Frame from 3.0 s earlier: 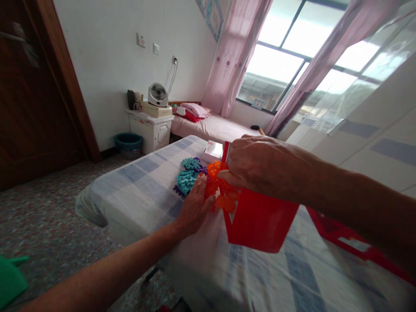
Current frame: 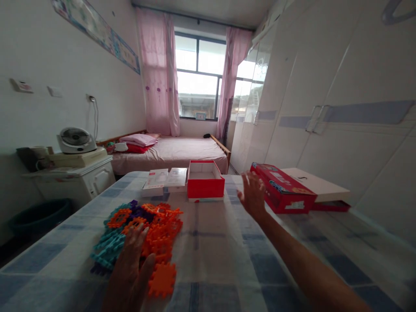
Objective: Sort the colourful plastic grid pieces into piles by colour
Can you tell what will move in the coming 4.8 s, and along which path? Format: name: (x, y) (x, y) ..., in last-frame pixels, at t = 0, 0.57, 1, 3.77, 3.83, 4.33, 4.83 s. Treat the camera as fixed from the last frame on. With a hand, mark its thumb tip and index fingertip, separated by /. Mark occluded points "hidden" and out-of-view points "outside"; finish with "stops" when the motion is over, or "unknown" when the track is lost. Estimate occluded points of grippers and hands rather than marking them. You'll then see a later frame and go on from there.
dark red shoebox with hinged lid: (281, 188) (281, 188) (279, 187) (273, 211) (266, 210) (232, 172) (220, 170)
bunch of lime green grid pieces: hidden hidden hidden (237, 272) (219, 271) (169, 247) (118, 279)
left hand: (150, 255)/(146, 229) (151, 256)/(148, 228) (153, 257)/(150, 229) (211, 279)/(201, 253) (207, 281)/(198, 257) (190, 264)/(188, 252) (191, 255)/(191, 253)
right hand: (239, 189)/(242, 174) (278, 187)/(281, 190) (290, 200)/(292, 195) (247, 129)/(236, 141) (224, 129)/(219, 143) unknown

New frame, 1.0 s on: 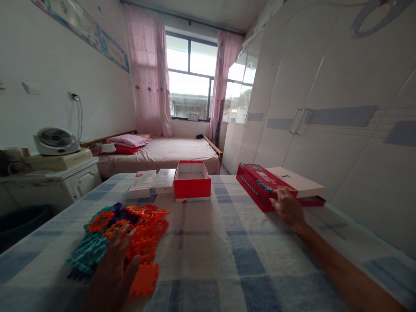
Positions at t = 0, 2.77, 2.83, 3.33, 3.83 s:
dark red shoebox with hinged lid: (264, 185) (251, 208) (245, 206) (216, 172) (203, 170)
bunch of lime green grid pieces: hidden (201, 261) (185, 263) (149, 246) (90, 279)
left hand: (136, 259)/(133, 231) (191, 275)/(183, 251) (188, 277)/(180, 255) (172, 262)/(171, 252) (173, 254)/(173, 252)
right hand: (272, 197)/(274, 192) (220, 131)/(213, 143) (198, 131)/(196, 144) unknown

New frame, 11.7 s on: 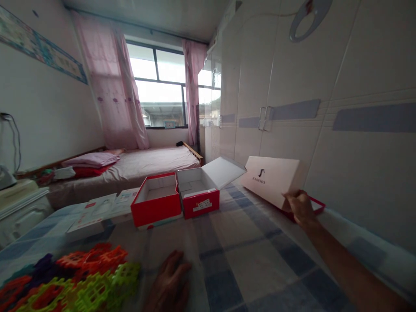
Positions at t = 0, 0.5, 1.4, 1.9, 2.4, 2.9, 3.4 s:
beige box lid: (272, 179) (256, 182) (253, 189) (253, 189) (253, 189) (252, 187) (258, 187)
shallow red tray with white inside: (309, 206) (309, 206) (338, 254) (296, 284) outside (241, 311) (232, 298)
bunch of yellow grid pieces: hidden (294, 203) (319, 244) (280, 273) (228, 311) outside (229, 306)
left hand: (183, 280)/(190, 268) (184, 279)/(190, 267) (184, 280)/(192, 267) (187, 279)/(193, 267) (185, 271)/(188, 249) (187, 273)/(187, 250) (188, 273)/(188, 250)
right hand: (279, 191)/(284, 190) (267, 205)/(272, 193) (312, 274)/(302, 267) unknown

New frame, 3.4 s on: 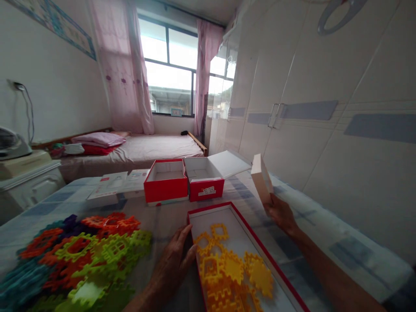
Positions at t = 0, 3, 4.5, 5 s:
beige box lid: (262, 180) (243, 190) stops
bunch of yellow grid pieces: (229, 270) hidden (83, 248) (83, 248)
left hand: (194, 244)/(193, 226) (116, 240)/(116, 219) (132, 252)/(138, 241) (139, 254)/(146, 242)

